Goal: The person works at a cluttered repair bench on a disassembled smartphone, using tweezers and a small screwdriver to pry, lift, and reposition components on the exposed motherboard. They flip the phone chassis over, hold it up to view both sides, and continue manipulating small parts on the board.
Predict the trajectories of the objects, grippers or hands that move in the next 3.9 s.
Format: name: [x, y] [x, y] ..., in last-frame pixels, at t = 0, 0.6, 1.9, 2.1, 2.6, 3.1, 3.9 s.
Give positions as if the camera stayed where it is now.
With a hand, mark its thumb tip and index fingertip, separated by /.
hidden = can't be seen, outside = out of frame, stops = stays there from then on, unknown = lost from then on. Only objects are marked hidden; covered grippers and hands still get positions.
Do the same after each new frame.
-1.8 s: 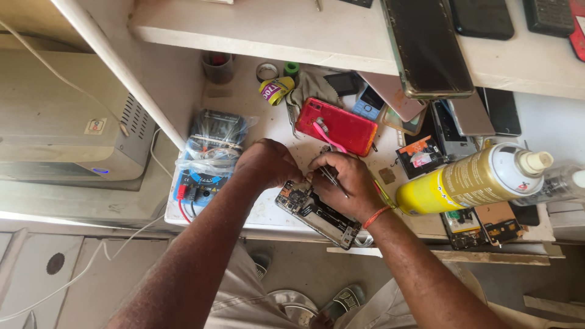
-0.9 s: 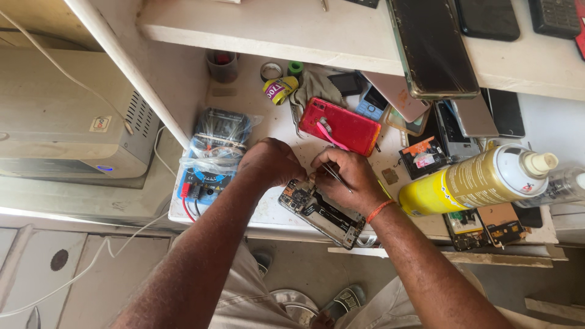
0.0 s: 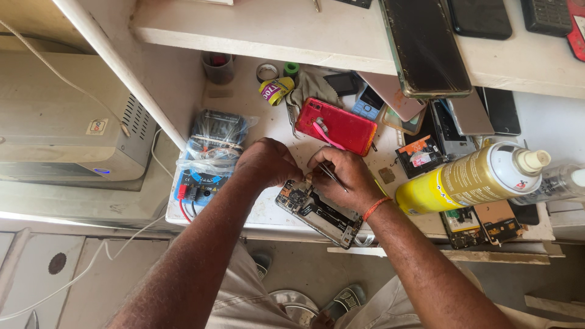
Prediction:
disassembled smartphone chassis: [318, 213] [299, 215] [264, 235] [279, 234] [292, 231] [299, 233] [308, 234]
metal tweezers: [334, 177] [313, 175] [286, 225] [300, 219] [311, 216] [317, 219] [324, 221]
left hand: [299, 183]/[290, 174] [276, 181]/[267, 172] [246, 202]/[238, 195] [261, 204]/[252, 196] [274, 202]/[267, 193] [282, 204]/[273, 195] [291, 205]/[283, 196]
right hand: [312, 176]/[313, 169] [291, 175]/[290, 167] [271, 214]/[272, 198] [281, 211]/[284, 206] [296, 211]/[295, 207] [302, 213]/[301, 208] [310, 214]/[310, 211]

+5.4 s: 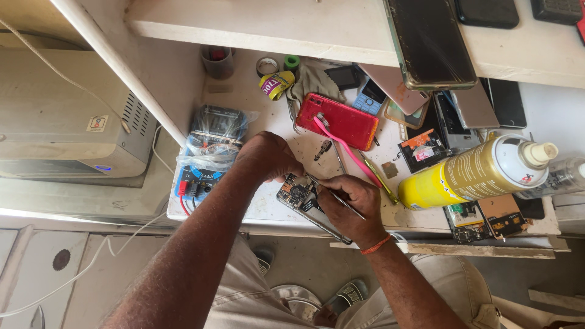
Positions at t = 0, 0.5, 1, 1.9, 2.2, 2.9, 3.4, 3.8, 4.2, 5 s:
disassembled smartphone chassis: [319, 208] [316, 217] [323, 212] [327, 221] [330, 225] [328, 225] [329, 227] [331, 226] [331, 227] [326, 227]
metal tweezers: [336, 196] [334, 205] [340, 201] [344, 215] [346, 222] [338, 233] [347, 220] [358, 202] [358, 207] [354, 209]
left hand: [300, 178]/[288, 171] [298, 184]/[287, 175] [304, 182]/[294, 175] [307, 192]/[301, 182] [311, 193]/[302, 185] [308, 192]/[300, 187] [307, 204]/[306, 184] [301, 209]/[302, 188] [308, 216]/[299, 185] [300, 215]/[297, 183]
right hand: [321, 190]/[321, 185] [317, 199]/[316, 193] [326, 195]/[325, 188] [329, 207]/[328, 198] [333, 212]/[331, 202] [325, 219]/[327, 212] [330, 207]/[334, 196] [332, 192]/[330, 183] [337, 200]/[335, 191] [330, 203]/[328, 194]

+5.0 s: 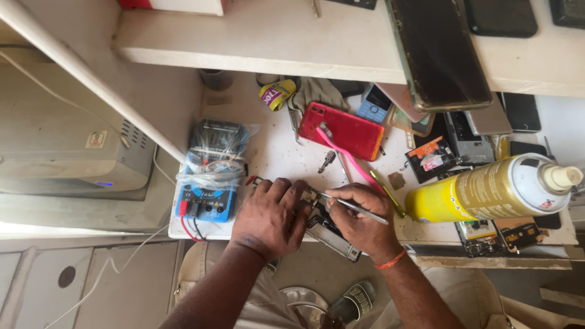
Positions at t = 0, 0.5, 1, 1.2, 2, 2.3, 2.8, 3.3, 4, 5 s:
disassembled smartphone chassis: [327, 223] [329, 222] [333, 220] [334, 220] [337, 217] [337, 217] [339, 214] stops
metal tweezers: [353, 207] [356, 206] [361, 203] [363, 203] [367, 198] [370, 190] [359, 178] [369, 175] [365, 176] [370, 174]
left hand: [304, 212]/[301, 183] [300, 210]/[305, 181] [302, 205]/[310, 182] [303, 204]/[312, 181] [307, 203]/[320, 182] [305, 205]/[318, 178] [310, 198]/[309, 174] [315, 199]/[312, 176] [314, 202]/[316, 180] [313, 202]/[318, 177]
right hand: [331, 202]/[329, 193] [335, 202]/[332, 193] [339, 198]/[336, 190] [341, 196]/[339, 190] [344, 193]/[343, 186] [351, 185]/[343, 174] [335, 182]/[335, 172] [343, 178]/[343, 173] stops

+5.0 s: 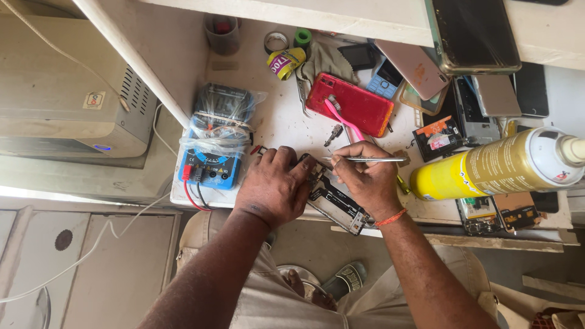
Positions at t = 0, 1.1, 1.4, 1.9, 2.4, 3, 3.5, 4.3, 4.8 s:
metal tweezers: [364, 159] [347, 190] [343, 194] [338, 201] [339, 204] [341, 202] [341, 202] [342, 204] [340, 213]
right hand: [337, 159]/[338, 156] [323, 178]/[331, 171] [320, 180]/[328, 176] [320, 184]/[326, 181] [320, 186]/[326, 183] [321, 184]/[327, 181] [321, 186]/[328, 182] [323, 186]/[329, 183] [323, 189]/[326, 187]

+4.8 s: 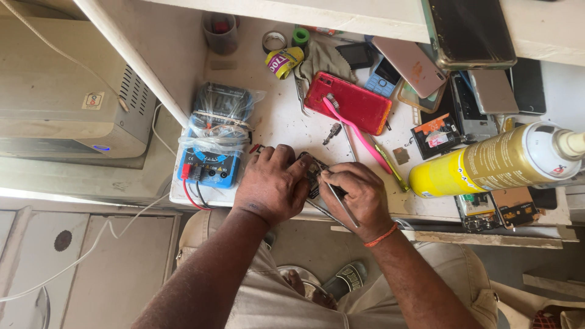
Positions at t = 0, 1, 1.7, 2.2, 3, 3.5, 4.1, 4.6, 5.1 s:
metal tweezers: [340, 201] [354, 196] [353, 194] [354, 196] [350, 201] [347, 202] stops
right hand: [324, 178]/[326, 176] [332, 181]/[339, 178] [332, 179]/[338, 176] [331, 179]/[339, 177] [331, 183]/[335, 181] stops

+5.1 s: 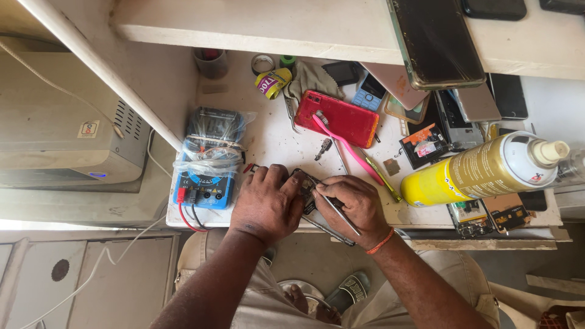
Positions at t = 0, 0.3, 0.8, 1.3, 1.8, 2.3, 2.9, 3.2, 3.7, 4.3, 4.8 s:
disassembled smartphone chassis: [323, 207] [322, 208] [322, 208] [322, 207] [319, 208] [319, 210] [324, 208] [325, 207] [338, 193] [339, 205] [336, 209]
metal tweezers: [338, 211] [337, 212] [337, 212] [360, 194] [372, 186] [333, 202] [340, 215] [334, 213] [351, 202] [371, 190] [371, 214]
left hand: [298, 199]/[301, 175] [297, 200]/[300, 175] [298, 201]/[301, 175] [294, 196]/[297, 173] [291, 194]/[287, 177] [299, 197]/[281, 176] [302, 196]/[289, 176] [307, 196]/[290, 170] [317, 171]/[319, 165] [324, 181]/[321, 174] [323, 185]/[317, 185]
right hand: [319, 194]/[322, 189] [318, 195]/[321, 190] [318, 193]/[322, 190] [332, 179]/[334, 171] [341, 170]/[337, 160] [313, 196]/[315, 178] [311, 231]/[331, 183] [316, 226]/[328, 180] [326, 215]/[345, 163] [340, 177]/[340, 172] [342, 187]/[343, 179]

